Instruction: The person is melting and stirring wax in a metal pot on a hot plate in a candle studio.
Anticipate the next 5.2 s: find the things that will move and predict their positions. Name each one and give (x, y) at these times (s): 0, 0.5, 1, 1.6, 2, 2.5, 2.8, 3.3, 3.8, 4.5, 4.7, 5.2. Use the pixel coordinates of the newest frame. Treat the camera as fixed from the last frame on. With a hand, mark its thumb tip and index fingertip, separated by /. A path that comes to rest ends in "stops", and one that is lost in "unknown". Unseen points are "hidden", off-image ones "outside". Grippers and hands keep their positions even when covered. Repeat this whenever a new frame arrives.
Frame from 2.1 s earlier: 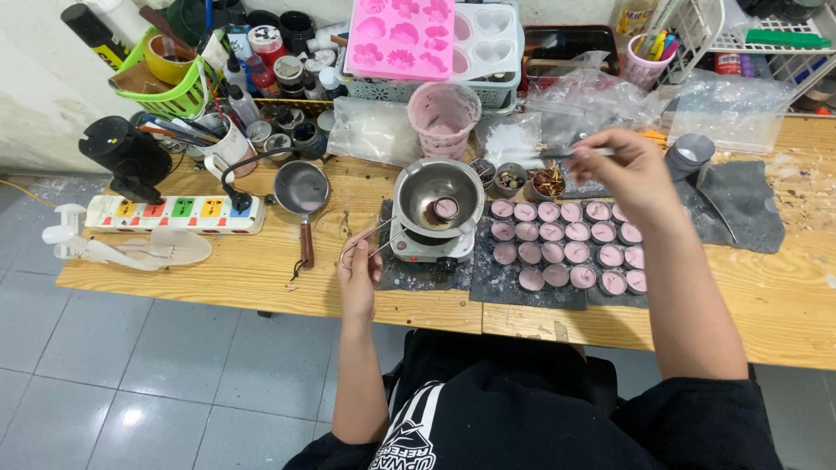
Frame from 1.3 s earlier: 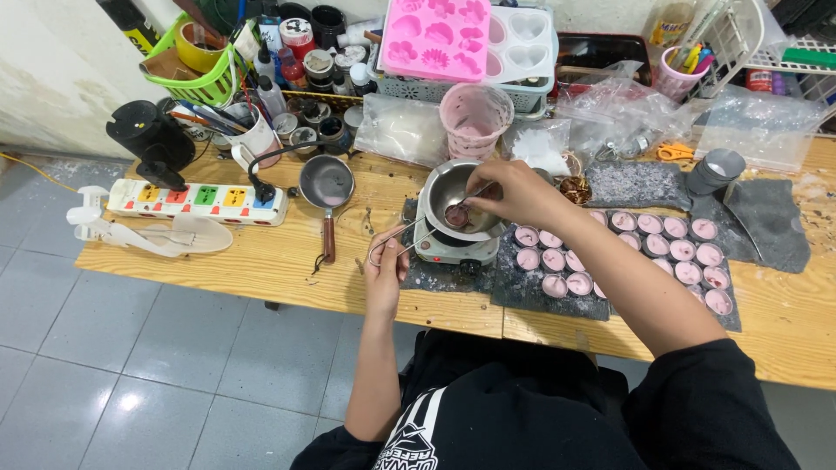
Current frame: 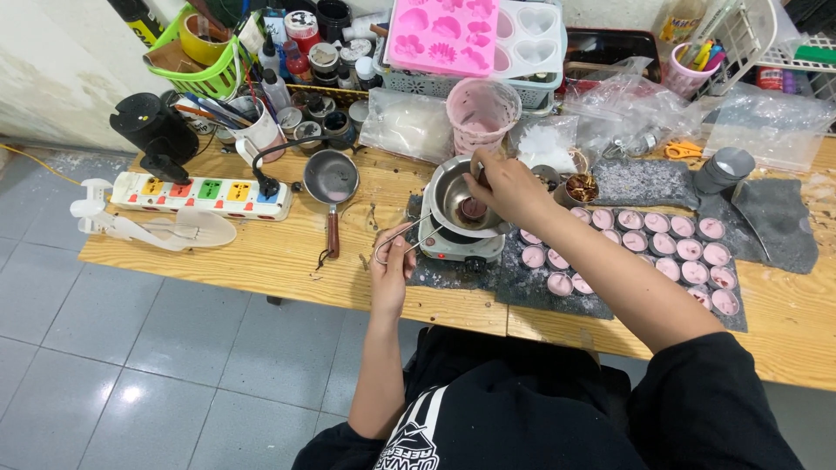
metal tweezers: (474, 176) (490, 167) (481, 175) (508, 209) (522, 230) (525, 237) (524, 237) (533, 231) (533, 233) (553, 219) (565, 217) (523, 234)
aluminium tealight cup: (472, 209) (473, 206) (475, 208) (488, 207) (495, 217) (498, 221) (496, 221) (506, 213) (506, 217) (523, 207) (538, 204) (498, 218)
right hand: (466, 179)/(478, 170) (484, 159)/(494, 143) (474, 180)/(483, 171) (524, 225)/(502, 213) (536, 243)/(523, 239) (537, 251)/(527, 249) (536, 255)/(523, 251) (541, 245)/(531, 244) (542, 249)/(532, 248) (560, 238)/(558, 231) (569, 233)/(572, 226) (532, 248)/(518, 249)

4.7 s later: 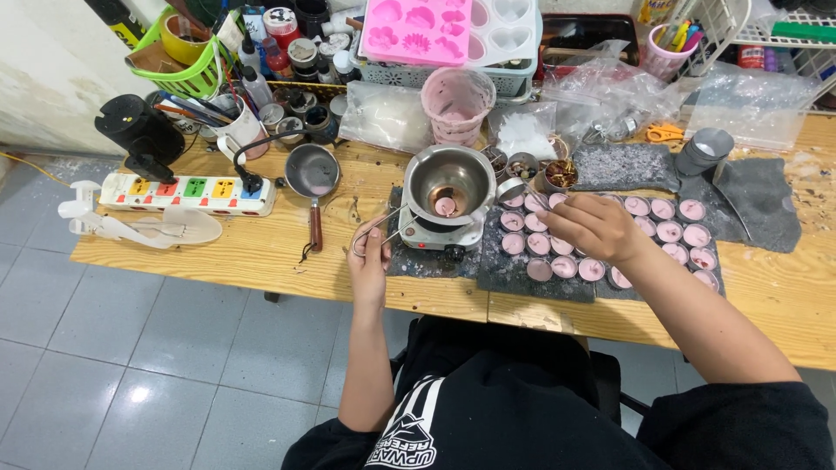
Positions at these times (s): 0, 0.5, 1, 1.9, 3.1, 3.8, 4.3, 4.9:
metal tweezers: (538, 202) (499, 220) (523, 216) (519, 233) (538, 251) (497, 185) (467, 176) (462, 175)
aluminium tealight cup: (509, 189) (473, 205) (497, 197) (514, 264) stops
right hand: (543, 218)/(544, 210) (509, 235)/(494, 235) (529, 234)/(520, 226) (502, 234)/(508, 226) (524, 254)/(526, 251) (489, 191)/(489, 178) (460, 190)/(467, 179) (452, 189)/(461, 178)

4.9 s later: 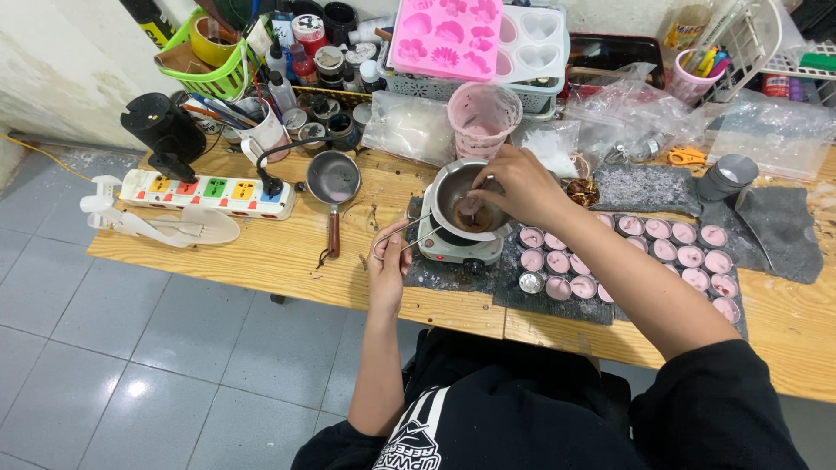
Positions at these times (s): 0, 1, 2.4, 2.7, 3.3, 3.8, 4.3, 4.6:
metal tweezers: (483, 187) (485, 185) (490, 175) (501, 169) (510, 165) (484, 176) (486, 180) (493, 175)
pink wax disc with wick: (468, 206) (468, 206) (480, 203) (494, 195) (497, 199) (480, 207) (472, 210) (460, 211)
left hand: (397, 234)/(409, 223) (396, 235)/(408, 224) (435, 234)/(414, 213) stops
right hand: (473, 200)/(482, 189) (472, 196)/(483, 187) (481, 177)/(490, 169) (491, 169)/(502, 160) (500, 168)/(509, 162) (475, 179)/(488, 171) (474, 188)/(486, 176) (482, 180)/(495, 175)

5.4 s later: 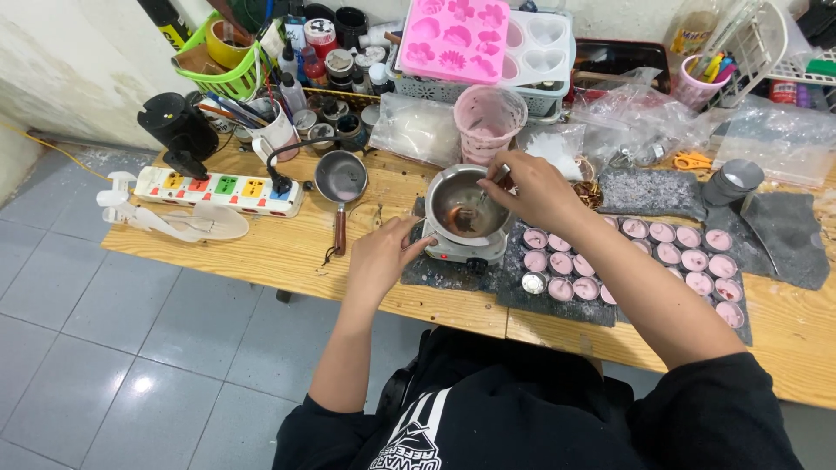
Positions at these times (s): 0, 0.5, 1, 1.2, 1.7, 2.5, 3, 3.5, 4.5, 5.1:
metal tweezers: (494, 181) (472, 194) (487, 181) (493, 179) (487, 179) (510, 169) (636, 141) (646, 177) (571, 231) (504, 187)
pink tealight candle: (534, 261) (534, 261) (534, 261) (534, 261) (534, 261) (534, 261) (534, 261) (534, 261) (531, 259) (487, 209)
right hand: (483, 185)/(495, 179) (462, 204)/(473, 190) (477, 186)/(484, 176) (485, 179)/(493, 168) (478, 181)/(486, 171) (502, 166)/(509, 159) (632, 127)/(648, 122) (642, 170)/(651, 170) (563, 229)/(569, 223) (493, 190)/(498, 179)

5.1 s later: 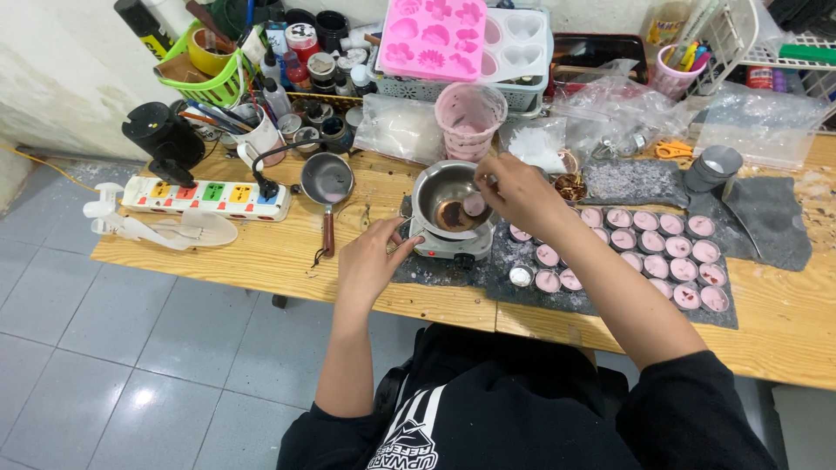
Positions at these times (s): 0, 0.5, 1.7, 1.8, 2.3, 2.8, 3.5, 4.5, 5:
metal tweezers: (487, 183) (532, 184) (550, 239) (546, 241) (532, 248) (531, 260) stops
pink tealight candle: (474, 205) (450, 212) stops
metal spoon: (742, 225) (742, 225) (742, 225) (742, 225) (742, 225) (746, 219) (796, 205) (534, 178) (479, 193)
left hand: (420, 243)/(401, 220) (418, 245)/(401, 223) (418, 242)/(402, 219) (418, 242)/(403, 218) (417, 242)/(404, 217) (419, 246)/(409, 219) (419, 244)/(406, 220) (386, 251)/(369, 231) (385, 245)/(373, 228)
right hand: (478, 186)/(482, 175) (523, 186)/(526, 181) (552, 253)/(561, 243) (544, 248)/(550, 242) (546, 251)/(548, 243) (747, 232)/(764, 222) (804, 217)/(800, 213) (579, 186)/(565, 178) (486, 199)/(483, 191)

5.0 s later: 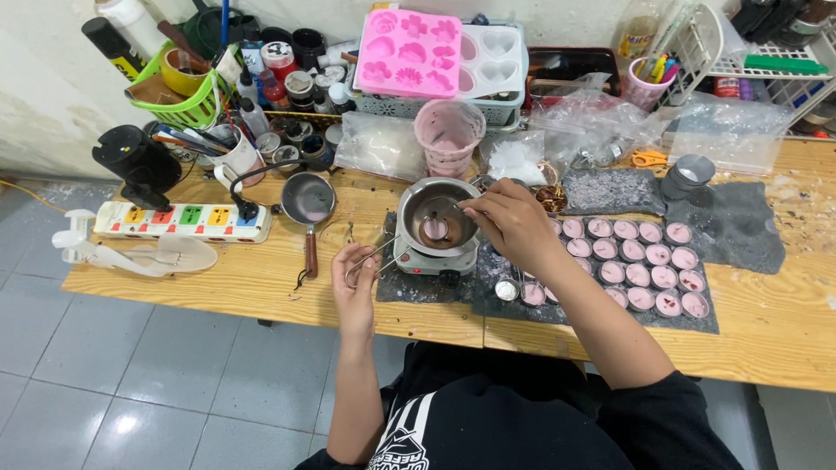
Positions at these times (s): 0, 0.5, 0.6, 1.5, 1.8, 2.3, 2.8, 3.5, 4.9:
left hand: (371, 260)/(358, 244) (371, 261)/(360, 245) (371, 261)/(360, 245) (373, 261)/(366, 247) (384, 264)/(371, 246) (400, 273)/(386, 250) (402, 261)/(382, 240) (402, 260)/(391, 239) (403, 260)/(392, 237)
right hand: (469, 213)/(466, 205) (476, 223)/(471, 216) (475, 223)/(471, 215) (472, 230)/(468, 219) (474, 227)/(470, 216) (477, 223)/(473, 217) (476, 222)/(470, 213) (482, 223)/(476, 212) (478, 233)/(472, 221)

